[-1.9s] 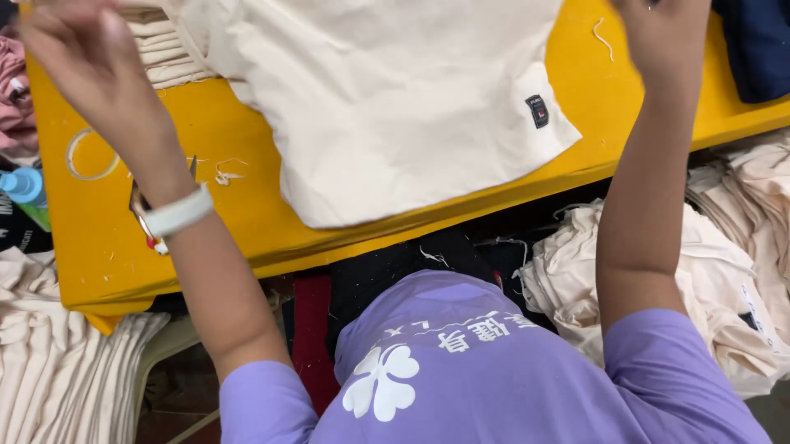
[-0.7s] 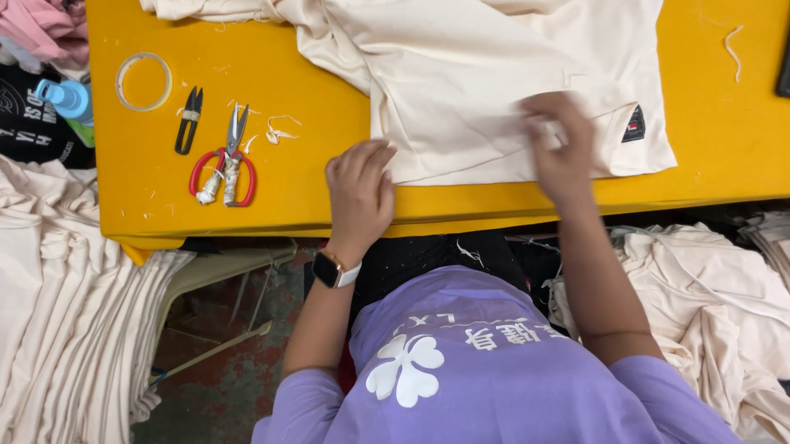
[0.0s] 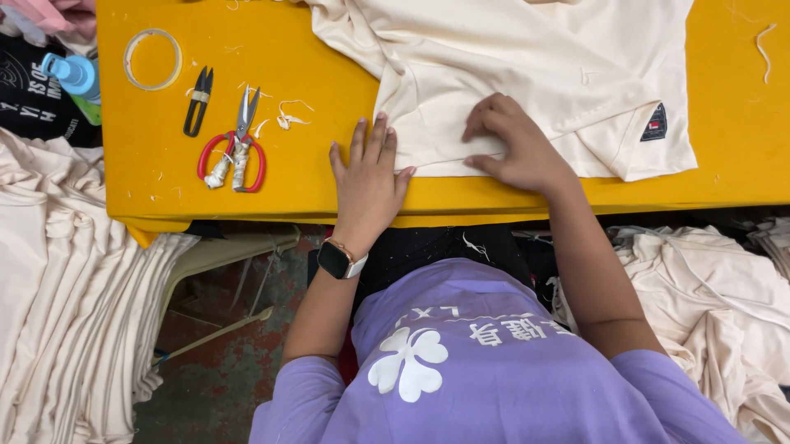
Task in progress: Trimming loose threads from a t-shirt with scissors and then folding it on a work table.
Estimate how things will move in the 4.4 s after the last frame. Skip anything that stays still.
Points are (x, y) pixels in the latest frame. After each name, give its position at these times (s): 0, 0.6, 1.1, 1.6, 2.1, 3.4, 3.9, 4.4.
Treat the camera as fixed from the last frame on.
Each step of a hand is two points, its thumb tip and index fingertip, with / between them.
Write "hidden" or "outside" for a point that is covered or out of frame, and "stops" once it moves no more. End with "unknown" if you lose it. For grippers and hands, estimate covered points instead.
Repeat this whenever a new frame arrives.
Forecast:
cream t-shirt: (518, 62) (470, 58) (460, 78) (449, 77) (458, 74) (501, 26) (489, 60) (501, 66)
left hand: (414, 170)/(399, 136) (247, 137)/(248, 105) (266, 153)/(264, 126) (263, 154)/(252, 137) (218, 134)/(214, 106) (285, 129)/(268, 70) (324, 181)/(329, 136) (305, 140)/(276, 120)
right hand: (464, 152)/(463, 133) (635, 143)/(686, 123) (643, 181)/(642, 170) (673, 171)/(670, 176) (726, 131)/(703, 116) outside unknown

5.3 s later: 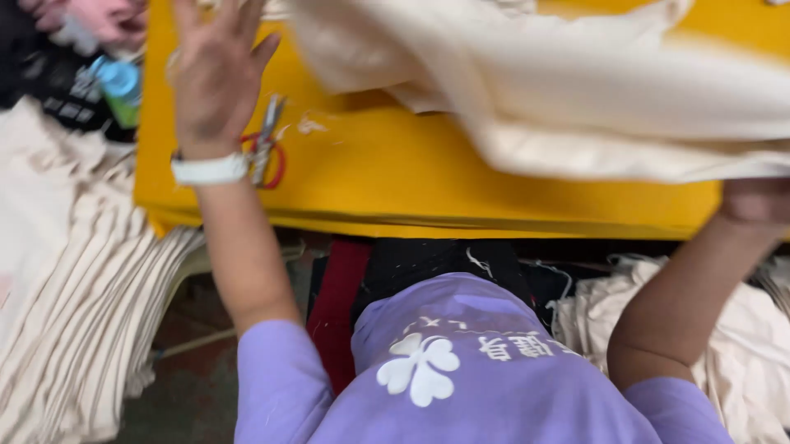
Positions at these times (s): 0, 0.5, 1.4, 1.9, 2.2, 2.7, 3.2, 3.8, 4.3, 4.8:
cream t-shirt: (531, 80) (503, 74) stops
red-handled scissors: (264, 144) (256, 153) (432, 150) (418, 158) (458, 210) (474, 206) (431, 160) (445, 165) (452, 210) (460, 211)
left hand: (232, 55)/(208, 3) (258, 175)/(237, 167) (488, 166)/(464, 160) (451, 182)/(434, 156) (451, 240)/(454, 207) (461, 240)/(467, 210) (467, 193)/(459, 162) (488, 176)/(474, 156) (446, 231)/(441, 214) (444, 236)/(446, 221)
right hand: (733, 162)/(725, 120) (528, 192)/(559, 133) (496, 185)/(521, 145) (504, 182)/(533, 140) (508, 186)/(540, 142) (507, 187)/(544, 143) (506, 187)/(542, 134) (514, 180)/(528, 129) (527, 182)/(546, 126) (524, 183)/(547, 125)

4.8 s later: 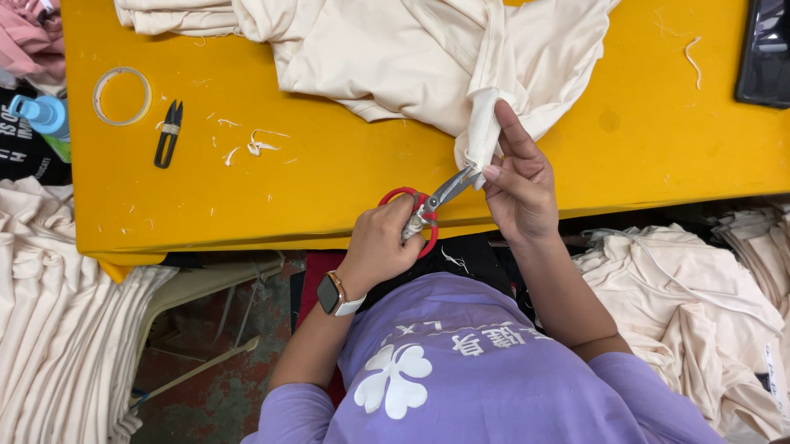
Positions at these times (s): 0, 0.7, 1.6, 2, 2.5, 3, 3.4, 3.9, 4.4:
red-handled scissors: (427, 207) (399, 179) (434, 202) (439, 201) (444, 198) (447, 197) (451, 195) (452, 192) (446, 190)
left hand: (414, 235)/(414, 220) (430, 200)/(422, 179) (422, 236)/(424, 213) (426, 237)/(429, 212) (431, 235)/(434, 208) (434, 234)/(438, 208) (438, 234)/(439, 208) (440, 231)/(441, 204) (437, 227)/(439, 201)
right hand: (485, 172)/(500, 111) (471, 178)/(487, 133) (471, 178)/(502, 127) (473, 177)/(500, 134) (476, 175)/(502, 132) (476, 174)/(500, 133) (480, 174)/(503, 130) (482, 170)/(505, 128) (479, 159)/(501, 120)

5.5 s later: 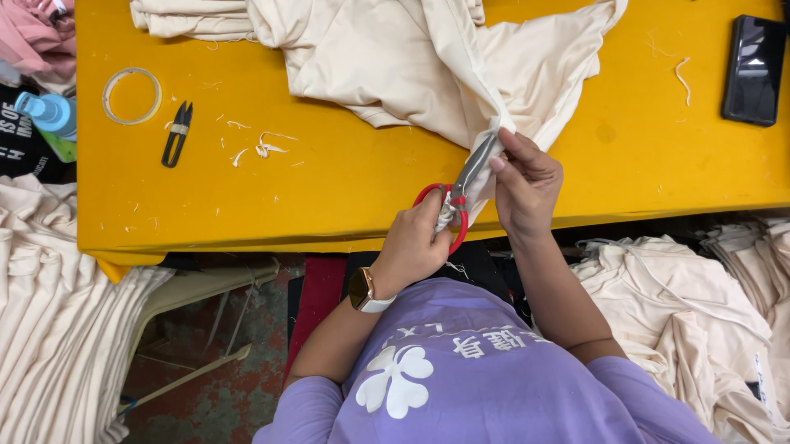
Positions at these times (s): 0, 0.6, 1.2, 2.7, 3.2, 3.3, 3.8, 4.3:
cream t-shirt: (454, 76) (454, 78) (445, 83) (414, 117) (419, 109) (422, 102) (429, 110) (432, 117)
red-handled scissors: (454, 197) (454, 193) (407, 197) (312, 254) (400, 204) (395, 205) (363, 226) (362, 224)
left hand: (444, 231)/(448, 207) (447, 228)/(452, 206) (435, 221)/(419, 204) (319, 280)/(315, 269) (406, 234)/(393, 210) (404, 232)/(393, 213) (388, 243)/(375, 234) (384, 243)/(373, 237)
right hand: (488, 167)/(509, 129) (477, 174)/(506, 122) (466, 148)/(451, 109) (515, 91)/(523, 53) (507, 108)/(516, 68) (497, 111)/(504, 90) (490, 68)/(492, 55) (479, 138)/(495, 106)

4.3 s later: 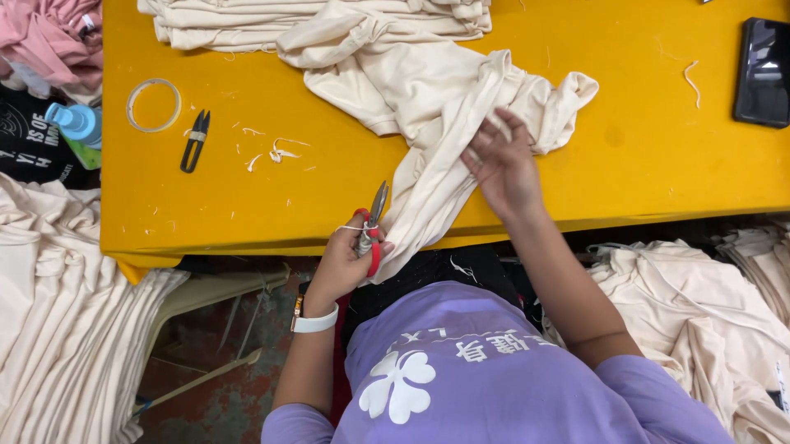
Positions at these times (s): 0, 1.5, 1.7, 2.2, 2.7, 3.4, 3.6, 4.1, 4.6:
red-handled scissors: (370, 228) (445, 212) (444, 213) (449, 211) (452, 207) (453, 210) (456, 206) (454, 204) (399, 195)
left hand: (392, 247)/(381, 240) (437, 246)/(436, 211) (435, 247)/(435, 218) (439, 246)/(440, 217) (442, 244)/(443, 215) (445, 243)/(441, 228) (451, 240)/(445, 223) (448, 240)/(444, 225) (419, 235)/(417, 207)
right hand: (485, 144)/(501, 112) (472, 187)/(504, 138) (479, 182)/(504, 141) (486, 181)/(508, 143) (485, 182)/(508, 141) (490, 180)/(510, 143) (485, 184)/(510, 141) (484, 176)/(508, 136) (483, 173)/(518, 120)

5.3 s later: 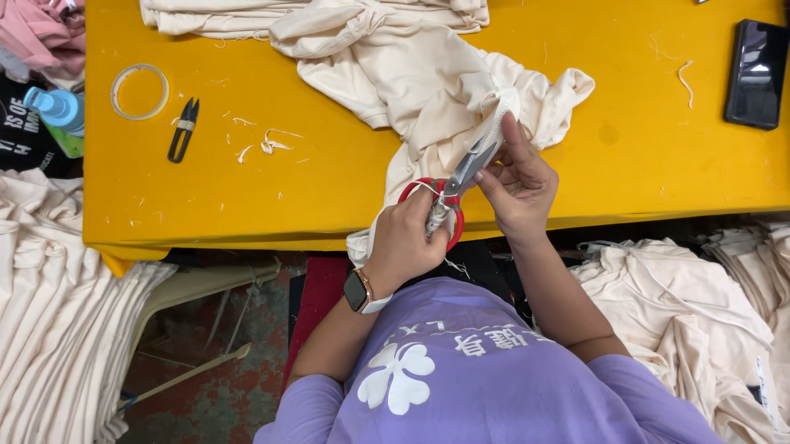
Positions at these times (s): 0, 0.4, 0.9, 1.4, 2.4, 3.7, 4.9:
cream t-shirt: (438, 105) (437, 107) (436, 107) (436, 108) (436, 106) (433, 106) (490, 104)
red-handled scissors: (447, 195) (446, 196) (451, 193) (453, 192) (454, 192) (448, 191) (264, 61)
left hand: (439, 228)/(436, 214) (435, 230)/(433, 219) (445, 226)/(441, 213) (447, 228)/(442, 214) (449, 227)/(446, 211) (446, 228)/(445, 204) (320, 66)/(308, 41)
right hand: (473, 173)/(512, 120) (477, 169)/(509, 124) (476, 171)/(506, 122) (473, 176)/(502, 126) (471, 180)/(500, 132) (470, 179)/(479, 155) (552, 152)/(541, 152)

